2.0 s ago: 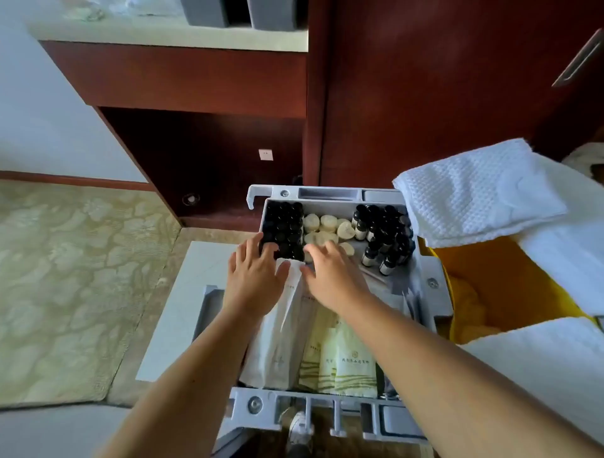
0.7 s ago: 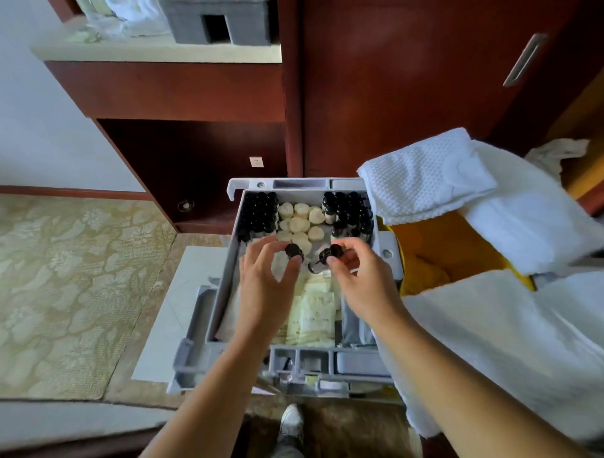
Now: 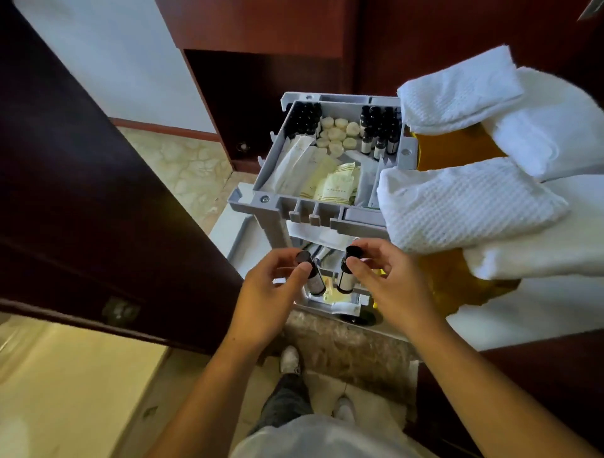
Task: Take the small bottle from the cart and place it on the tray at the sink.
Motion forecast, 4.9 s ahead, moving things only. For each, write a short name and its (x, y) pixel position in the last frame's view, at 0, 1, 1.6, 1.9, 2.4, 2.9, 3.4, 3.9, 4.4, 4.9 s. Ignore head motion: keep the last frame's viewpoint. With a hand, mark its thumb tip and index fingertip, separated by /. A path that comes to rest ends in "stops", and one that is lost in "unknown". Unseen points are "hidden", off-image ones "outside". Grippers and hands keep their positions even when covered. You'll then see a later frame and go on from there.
small black-capped bottle: (311, 274) outside outside outside outside outside outside outside stops
small black-capped bottle: (349, 270) (7, 438) outside outside outside outside outside stops
left hand: (307, 263)/(307, 254) outside outside outside outside outside outside outside outside outside
right hand: (348, 257)/(350, 244) (6, 416)/(11, 407) outside outside outside outside outside outside outside outside

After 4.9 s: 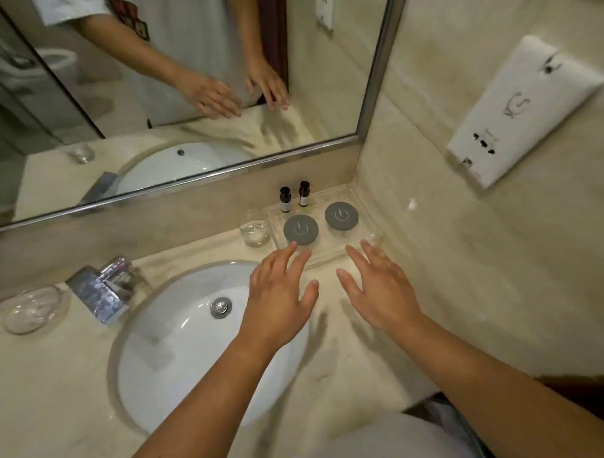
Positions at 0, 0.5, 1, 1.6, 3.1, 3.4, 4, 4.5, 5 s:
left hand: (314, 280)/(306, 251) (391, 411)/(383, 355) outside outside outside outside outside outside outside
right hand: (341, 270)/(349, 246) (420, 424)/(422, 360) outside outside outside outside outside outside outside

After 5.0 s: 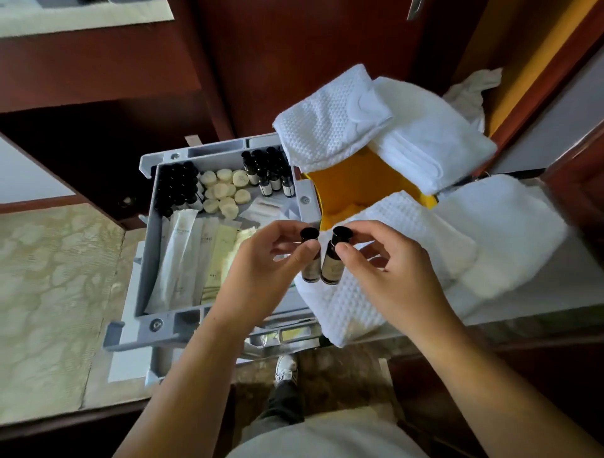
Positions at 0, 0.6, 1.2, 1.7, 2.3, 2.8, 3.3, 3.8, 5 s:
small black-capped bottle: (311, 255) (324, 417) outside outside outside outside outside outside outside
small black-capped bottle: (335, 256) (356, 406) outside outside outside outside outside outside outside
left hand: (313, 243)/(312, 233) (330, 422)/(327, 406) outside outside unknown
right hand: (341, 244)/(339, 230) (359, 398)/(354, 380) outside outside outside outside outside outside outside

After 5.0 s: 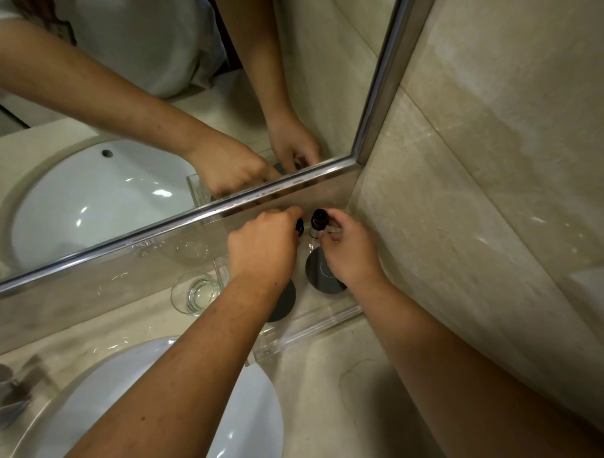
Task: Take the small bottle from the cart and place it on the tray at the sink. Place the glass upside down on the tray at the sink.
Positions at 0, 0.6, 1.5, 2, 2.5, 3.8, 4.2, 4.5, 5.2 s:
clear drinking glass: outside outside outside outside outside outside (241, 414) (292, 359) (333, 265)
left hand: (286, 224)/(295, 216) (283, 225)/(293, 208) (200, 434)/(185, 392) outside outside outside outside/(200, 416) (308, 406)/(274, 341) (330, 304)/(322, 276)
right hand: (323, 232)/(321, 209) (329, 236)/(332, 208) (238, 410)/(247, 351) outside outside outside outside/(255, 390) (282, 399)/(289, 332) (312, 287)/(338, 251)

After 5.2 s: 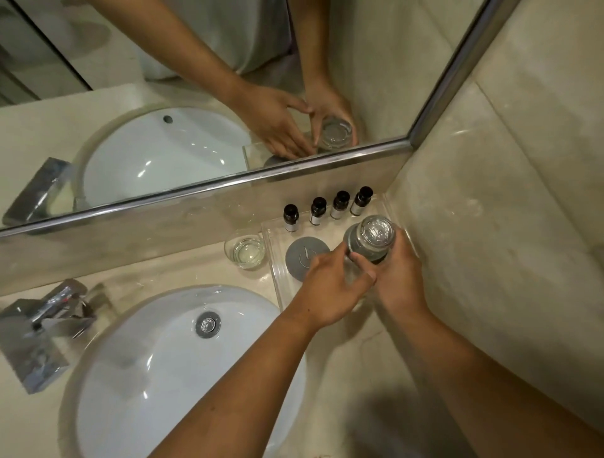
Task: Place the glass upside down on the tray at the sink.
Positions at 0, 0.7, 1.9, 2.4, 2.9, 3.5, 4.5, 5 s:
clear drinking glass: (246, 250) (246, 250) (246, 249) (240, 258) (251, 296) (300, 284) (311, 254) (309, 253)
left hand: (368, 269)/(362, 246) (345, 284)/(332, 251) (198, 297)/(189, 270) (188, 294)/(181, 272) (207, 292)/(236, 289) (314, 303)/(288, 262) (298, 271)/(299, 250) (284, 303)/(269, 268)
right hand: (349, 256)/(377, 228) (371, 274)/(402, 245) (232, 271)/(225, 235) (225, 275)/(223, 240) (236, 324)/(261, 279) (284, 320)/(302, 268) (293, 275)/(315, 242) (311, 286)/(341, 244)

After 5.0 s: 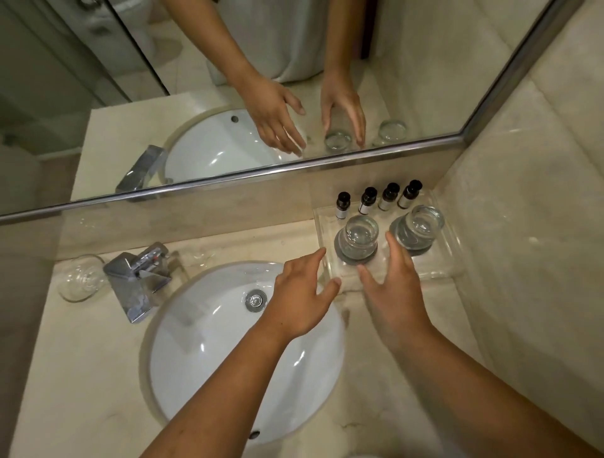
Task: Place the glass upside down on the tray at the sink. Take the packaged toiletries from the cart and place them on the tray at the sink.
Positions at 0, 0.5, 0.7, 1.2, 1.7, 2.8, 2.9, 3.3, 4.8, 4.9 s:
left hand: (335, 275)/(322, 246) (310, 369)/(298, 317) (319, 424)/(312, 358) outside outside unknown
right hand: (359, 265)/(389, 230) (374, 357)/(401, 316) (380, 435)/(414, 381) outside outside unknown

